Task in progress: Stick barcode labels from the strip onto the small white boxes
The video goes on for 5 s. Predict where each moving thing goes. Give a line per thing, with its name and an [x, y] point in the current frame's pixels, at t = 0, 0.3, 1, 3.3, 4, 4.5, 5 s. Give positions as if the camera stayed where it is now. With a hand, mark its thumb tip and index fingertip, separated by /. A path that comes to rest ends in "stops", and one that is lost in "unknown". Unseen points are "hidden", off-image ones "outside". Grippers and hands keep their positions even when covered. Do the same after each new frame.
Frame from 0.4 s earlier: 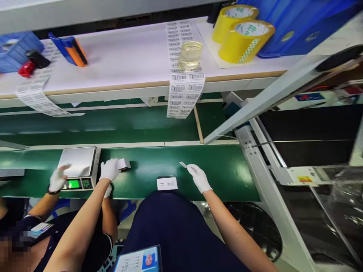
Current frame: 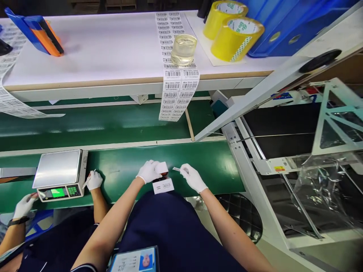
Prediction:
small white box: [161, 168] [159, 173] [158, 174] [158, 177] [163, 178] stops
single barcode label: [176, 169] [172, 171] [164, 174] stops
long strip of barcode labels: [180, 79] [180, 79] [180, 79] [180, 79] [184, 95] [215, 99] [233, 85]
left hand: [161, 176]/[160, 165] [158, 179]/[158, 169] [157, 180]/[157, 169] [157, 171]/[155, 170] [150, 164]/[148, 159] [168, 155]/[167, 144] [171, 153]/[173, 146]
right hand: [181, 170]/[181, 171] [175, 170]/[175, 171] [167, 172]/[166, 173] [166, 159]/[164, 160] [168, 147]/[165, 140] [184, 155]/[185, 143] [183, 152]/[177, 148]

